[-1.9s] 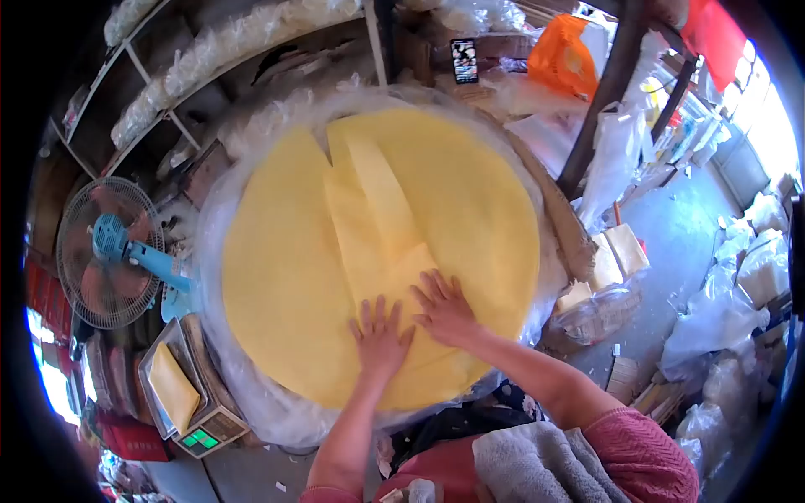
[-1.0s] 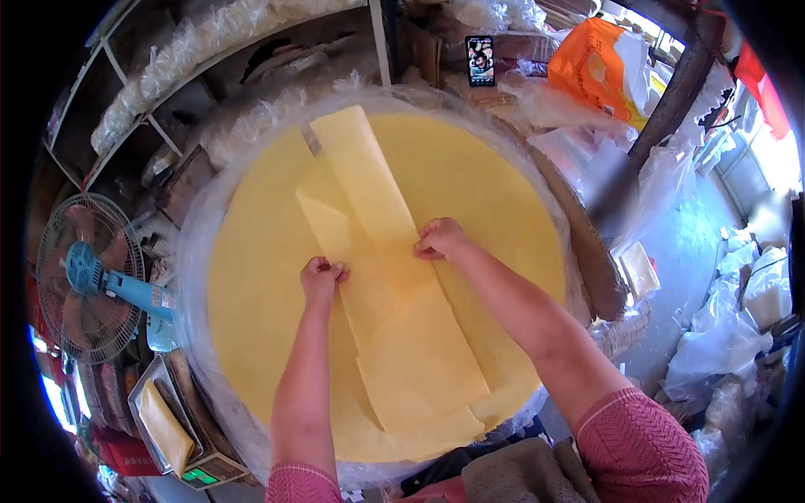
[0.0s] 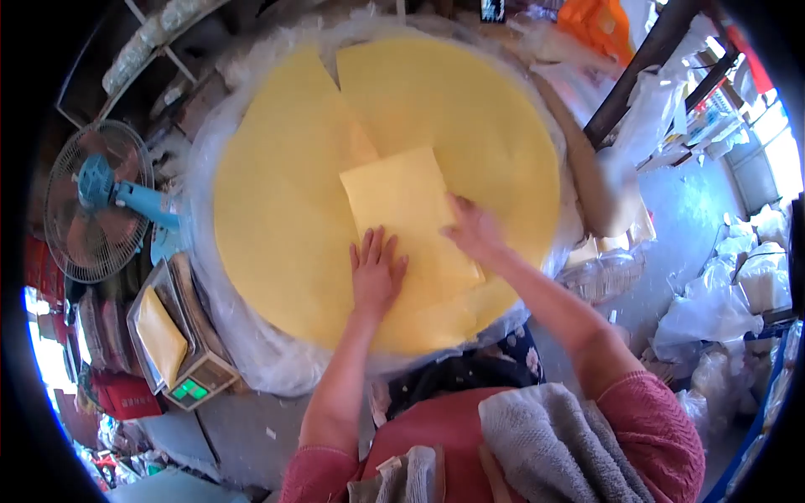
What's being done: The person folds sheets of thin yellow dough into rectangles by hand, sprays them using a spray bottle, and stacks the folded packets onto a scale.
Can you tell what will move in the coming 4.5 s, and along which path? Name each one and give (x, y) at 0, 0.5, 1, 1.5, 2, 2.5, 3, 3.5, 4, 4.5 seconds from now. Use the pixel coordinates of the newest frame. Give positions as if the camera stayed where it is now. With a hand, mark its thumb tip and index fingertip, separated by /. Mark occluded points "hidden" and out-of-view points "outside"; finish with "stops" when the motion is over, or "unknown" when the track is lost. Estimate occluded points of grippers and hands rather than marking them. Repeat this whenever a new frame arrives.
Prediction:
thin yellow dough sheet: (407, 224) (403, 213) (405, 213) (406, 217) (403, 220) (410, 224) (421, 268) (405, 233) (404, 228) (409, 226)
left hand: (402, 262)/(390, 240) (401, 260)/(391, 243) (399, 261)/(392, 244) (399, 264)/(392, 246) (406, 273)/(391, 249) (395, 302)/(407, 276) (376, 328)/(392, 303) (371, 269)/(364, 271) (375, 269)/(358, 255) (401, 227)/(373, 195)
right hand: (443, 230)/(451, 194) (428, 249)/(423, 220) (428, 248)/(422, 221) (428, 250)/(423, 222) (427, 248)/(422, 222) (448, 241)/(428, 223) (475, 280)/(459, 270) (456, 236)/(467, 236) (450, 225)/(461, 225) (448, 226)/(458, 219)

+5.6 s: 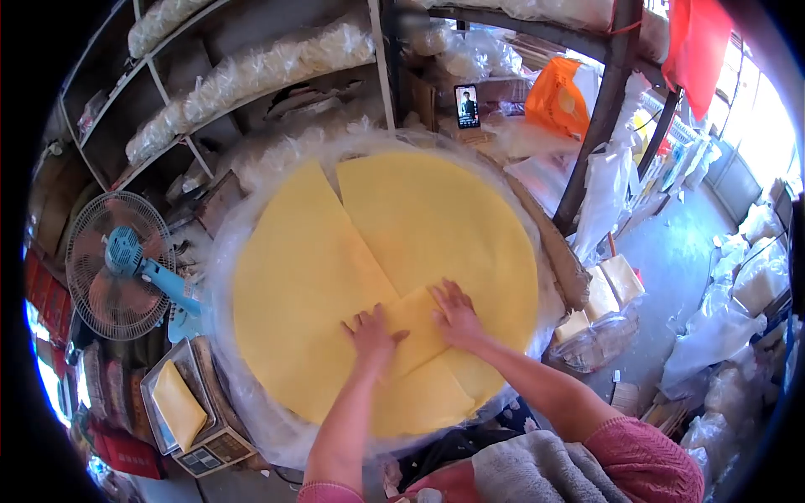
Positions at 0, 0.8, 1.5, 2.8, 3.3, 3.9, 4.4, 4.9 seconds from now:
thin yellow dough sheet: (414, 328) (310, 387) (235, 371) (175, 397) stops
thin yellow dough sheet: (306, 296) (306, 296) (306, 296) (306, 296) (315, 317) stops
left hand: (404, 333)/(377, 310) (289, 414)/(276, 400) (251, 423)/(228, 405) (176, 426)/(160, 414) (312, 423)/(303, 419) (298, 404)/(270, 382) (314, 408)/(290, 389) (312, 408)/(291, 392)
right hand: (434, 314)/(436, 288) (457, 326)/(456, 305) (337, 398)/(336, 368) (418, 381)/(416, 367) (420, 424)/(419, 421) (521, 374)/(517, 369) (525, 353)/(536, 341) (538, 351)/(541, 349)

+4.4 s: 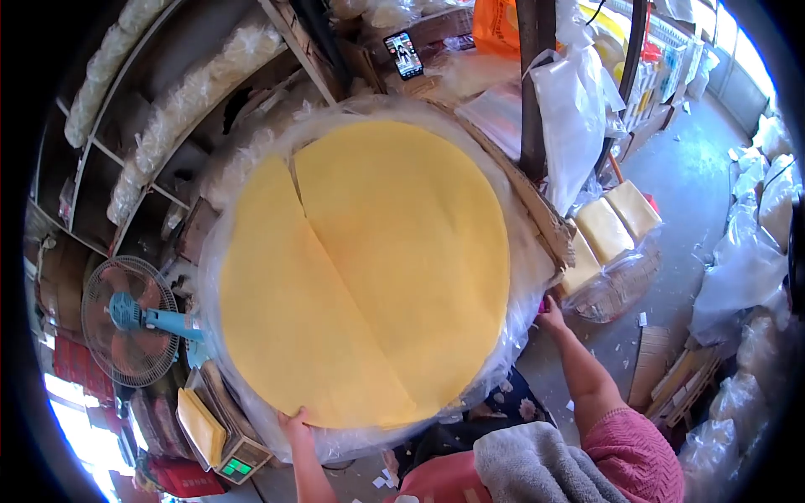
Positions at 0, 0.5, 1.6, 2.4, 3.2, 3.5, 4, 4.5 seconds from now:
thin yellow dough sheet: (296, 314) (297, 315) (248, 363) (267, 341) (294, 314) (285, 320) (278, 327) (282, 316)
pink spray bottle: (542, 307) (546, 310) (300, 331) (526, 404) (545, 321) (547, 325) hidden hidden
left hand: (305, 410)/(283, 395) (304, 410)/(284, 397) (281, 414)/(280, 403) (288, 413)/(281, 401) (283, 404)/(287, 402) (284, 395)/(287, 397) (289, 381)/(293, 381) (284, 398)/(289, 395)
right hand: (529, 312)/(542, 296) (539, 312)/(544, 308) (239, 293)/(269, 308) (560, 337)/(545, 375) (544, 332)/(550, 325) (541, 340)/(548, 333) (336, 386)/(339, 376) (299, 307)/(306, 311)

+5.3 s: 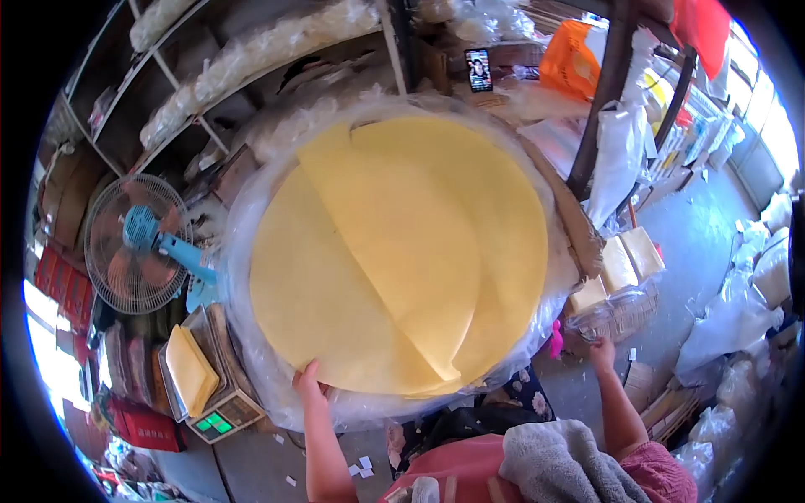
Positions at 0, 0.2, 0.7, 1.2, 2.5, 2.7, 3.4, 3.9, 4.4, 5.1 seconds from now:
thin yellow dough sheet: (402, 239) (402, 239) (402, 239) (402, 239) (402, 239) (402, 239) (402, 239) (402, 239) (401, 246) (400, 153)
pink spray bottle: (556, 341) (556, 341) (558, 337) (570, 372) (587, 359) (589, 358) (552, 329) (551, 337) stops
right hand: (592, 345)/(599, 335) (563, 353)/(575, 337) (563, 344)/(562, 343) (616, 315)/(613, 346) unknown

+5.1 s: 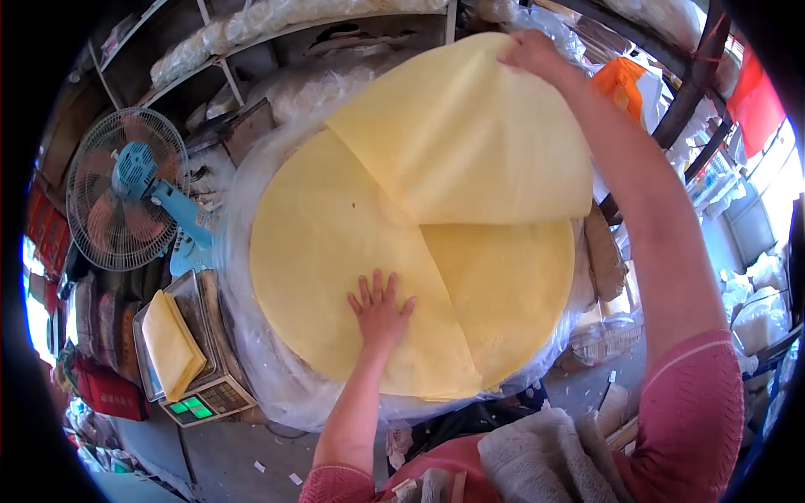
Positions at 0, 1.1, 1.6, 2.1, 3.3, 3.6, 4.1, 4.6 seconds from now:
thin yellow dough sheet: (472, 145) hidden hidden (463, 35) (429, 290) (422, 284) (423, 274) (436, 283)

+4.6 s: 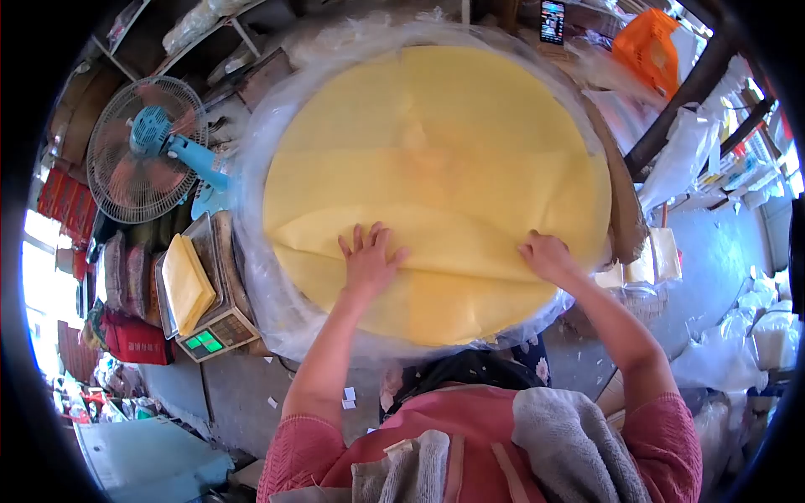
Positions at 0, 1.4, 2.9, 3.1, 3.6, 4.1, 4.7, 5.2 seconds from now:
thin yellow dough sheet: (434, 220) (432, 220) (432, 202) (432, 198) (420, 187) (423, 189) (433, 188) (432, 191)
right hand: (522, 243)/(533, 242) (533, 251)/(531, 228) (559, 169)/(559, 156) (566, 165)/(566, 152) (579, 174)/(557, 154) (571, 191)/(554, 169) (480, 180)/(475, 159) (528, 181)/(532, 163)

